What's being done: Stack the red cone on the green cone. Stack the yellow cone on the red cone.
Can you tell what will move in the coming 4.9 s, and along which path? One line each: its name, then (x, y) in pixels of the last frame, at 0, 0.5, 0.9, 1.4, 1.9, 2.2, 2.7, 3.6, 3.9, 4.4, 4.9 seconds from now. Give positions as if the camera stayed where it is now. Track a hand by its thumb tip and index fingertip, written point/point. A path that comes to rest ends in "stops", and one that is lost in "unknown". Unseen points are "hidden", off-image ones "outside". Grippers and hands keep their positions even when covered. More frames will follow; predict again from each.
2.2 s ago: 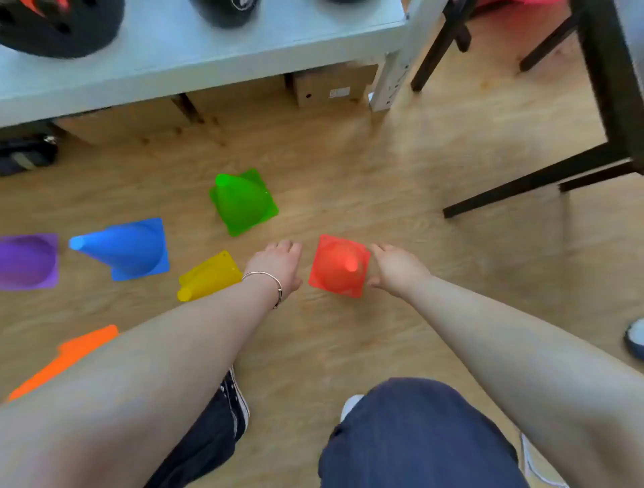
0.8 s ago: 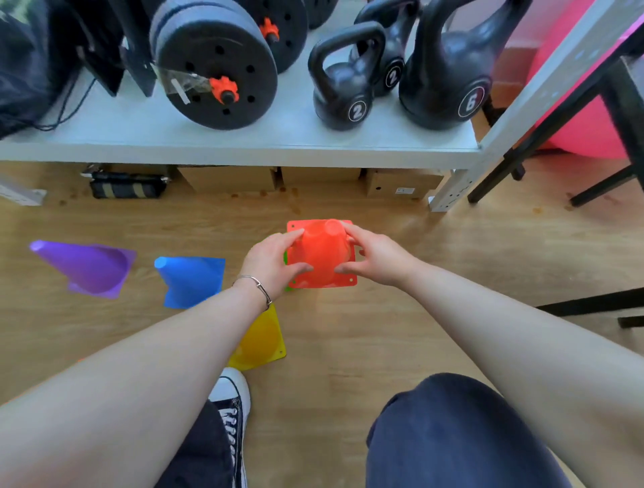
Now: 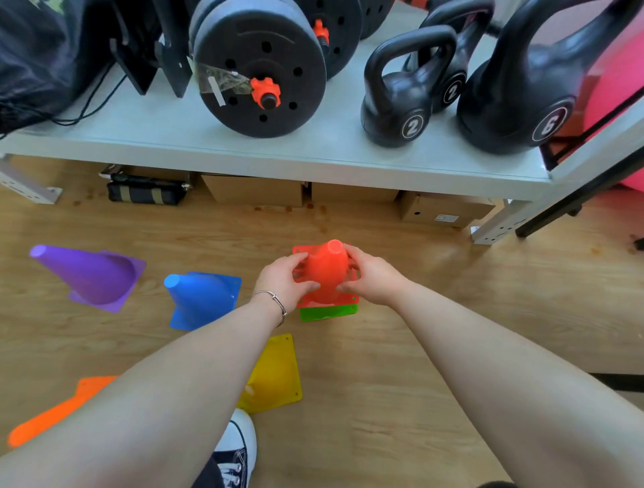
red cone: (327, 273) (321, 286) (319, 289) (372, 300) (369, 300) (367, 312) stops
yellow cone: (272, 374) (272, 374) (272, 374) (272, 374) (272, 374) (272, 374) (272, 374) (272, 374) (267, 372) (273, 351) (311, 285)
left hand: (319, 286)/(306, 254) (313, 299)/(302, 273) (309, 303)/(300, 277) (356, 310)/(354, 284) (353, 309)/(347, 284) (348, 309)/(340, 283) (299, 277)/(301, 241) (242, 394)/(234, 356) (255, 392)/(244, 355) (264, 370)/(249, 329) (294, 302)/(277, 254)
right hand: (337, 289)/(342, 243) (335, 302)/(338, 261) (330, 304)/(332, 265) (380, 319)/(383, 282) (376, 317)/(381, 279) (391, 314)/(397, 271) (373, 285)/(373, 229) (292, 386)/(285, 338) (287, 386)/(286, 342) (291, 364)/(289, 313) (327, 300)/(322, 242)

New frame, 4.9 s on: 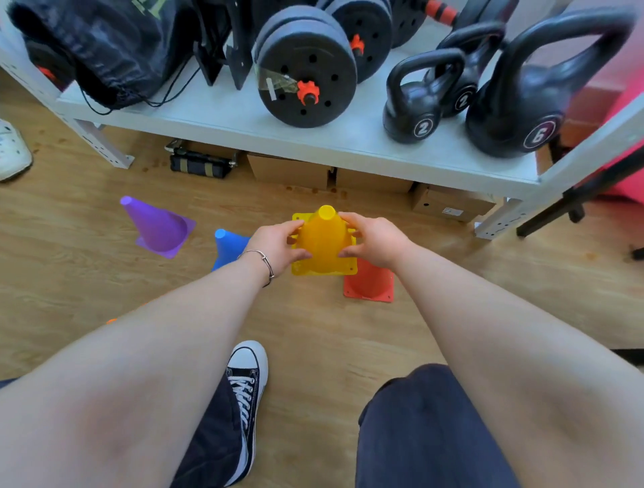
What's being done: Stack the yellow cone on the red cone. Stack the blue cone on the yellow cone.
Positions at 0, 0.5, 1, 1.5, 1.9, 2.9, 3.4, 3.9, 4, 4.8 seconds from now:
yellow cone: (325, 240) (374, 250) (374, 266) (370, 274) (371, 273) (340, 259) stops
blue cone: (229, 248) (229, 248) (229, 248) (229, 248) (229, 248) (229, 248) (229, 248) (229, 248) (229, 248) (270, 252)
left hand: (311, 255)/(302, 219) (362, 261)/(358, 229) (364, 274)/(361, 247) (361, 282)/(355, 258) (356, 277)/(357, 250) (221, 225)/(200, 205) (199, 264)/(187, 237) (211, 268)/(205, 241) (217, 269)/(213, 245) (251, 261)/(255, 241)
right hand: (337, 256)/(338, 214) (382, 265)/(390, 228) (381, 278)/(388, 247) (377, 287)/(383, 256) (386, 278)/(387, 250) (314, 216)/(305, 192) (266, 255)/(267, 231) (256, 256)/(260, 234) (251, 266)/(256, 241) (278, 267)/(288, 237)

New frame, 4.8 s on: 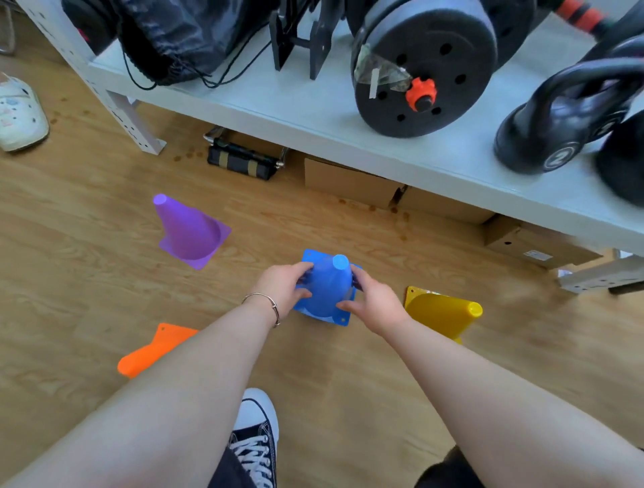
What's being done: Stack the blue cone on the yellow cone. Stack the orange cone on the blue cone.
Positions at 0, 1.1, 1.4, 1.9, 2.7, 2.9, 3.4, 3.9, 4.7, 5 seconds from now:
blue cone: (329, 286) (479, 308) (456, 321) (449, 325) (438, 326) stops
orange cone: (156, 348) (156, 348) (156, 348) (156, 348) (156, 348) (156, 348) (156, 348) (156, 348) (180, 352) (207, 330)
left hand: (304, 293)/(309, 267) (461, 313)/(463, 277) (438, 321)/(439, 292) (426, 325)/(428, 301) (372, 261)/(368, 217) (315, 251)/(308, 203) (160, 313)/(140, 271) (82, 393)/(68, 356) (139, 376)/(150, 336) (188, 356)/(179, 321)
right hand: (337, 304)/(348, 266) (485, 325)/(491, 280) (465, 335)/(466, 294) (455, 341)/(459, 303) (444, 264)/(458, 225) (398, 253)/(413, 211) (309, 275)/(310, 235) (218, 332)/(217, 291) (191, 373)/(208, 332) (225, 354)/(222, 302)

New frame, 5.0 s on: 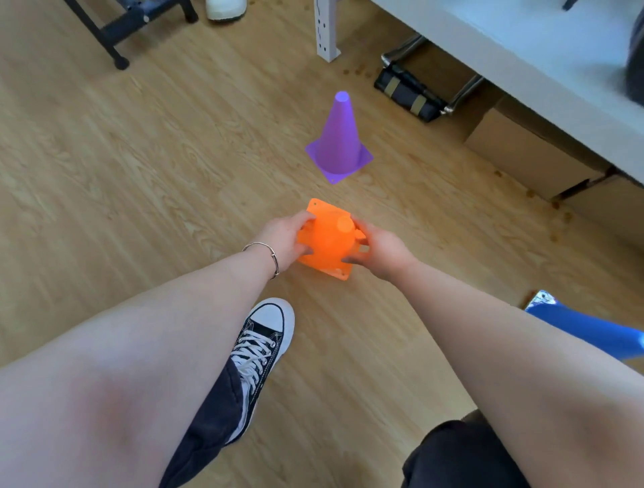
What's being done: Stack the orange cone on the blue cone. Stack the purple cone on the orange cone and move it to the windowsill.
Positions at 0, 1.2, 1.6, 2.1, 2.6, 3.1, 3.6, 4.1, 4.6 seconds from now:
orange cone: (331, 237) outside (598, 339) (571, 343) (571, 343) (570, 329) stops
left hand: (310, 251)/(312, 218) outside (577, 342)/(598, 305) (552, 342)/(572, 313) (554, 338)/(565, 309) (635, 325)/outside outside (590, 77)/(623, 5) (391, 92)/(402, 32)
right hand: (341, 265)/(352, 219) outside (604, 364)/(628, 323) (572, 366)/(596, 332) (576, 368)/(600, 333) outside outside outside (442, 131)/(474, 94)

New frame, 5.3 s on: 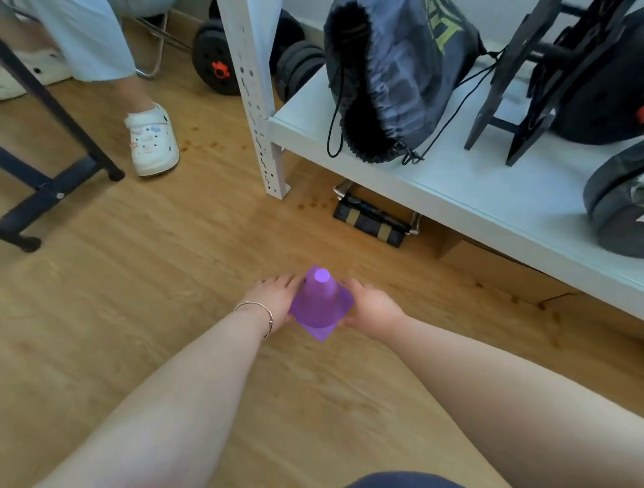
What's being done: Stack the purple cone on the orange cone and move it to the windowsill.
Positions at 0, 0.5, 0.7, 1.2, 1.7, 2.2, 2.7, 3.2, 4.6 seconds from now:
purple cone: (321, 301) (329, 314) (341, 321) (400, 337) (568, 353) outside outside outside (621, 477)
left hand: (291, 316)/(300, 273) (300, 321)/(313, 293) (316, 331)/(322, 301) (379, 349)/(380, 314) (536, 380)/(527, 321) outside outside outside/(606, 446) (603, 472)/(568, 445)
right hand: (339, 323)/(344, 283) (338, 335)/(352, 310) (348, 347)/(361, 312) (404, 367)/(412, 324) (581, 396)/(579, 326) outside outside outside outside/(636, 484)

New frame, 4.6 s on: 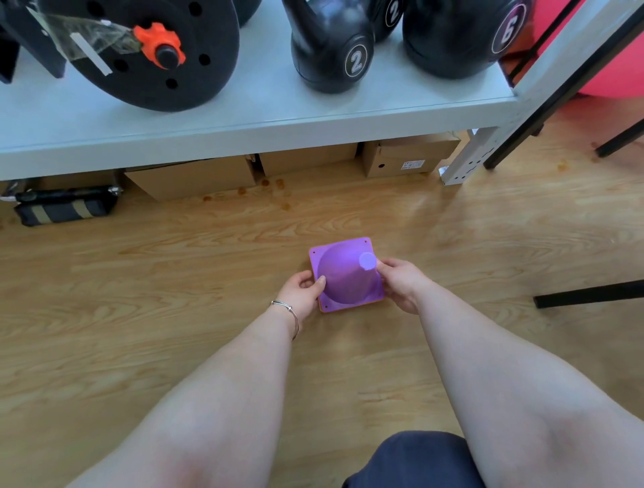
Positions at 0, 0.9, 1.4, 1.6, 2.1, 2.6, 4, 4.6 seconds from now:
purple cone: (347, 273) outside hidden hidden hidden hidden hidden hidden

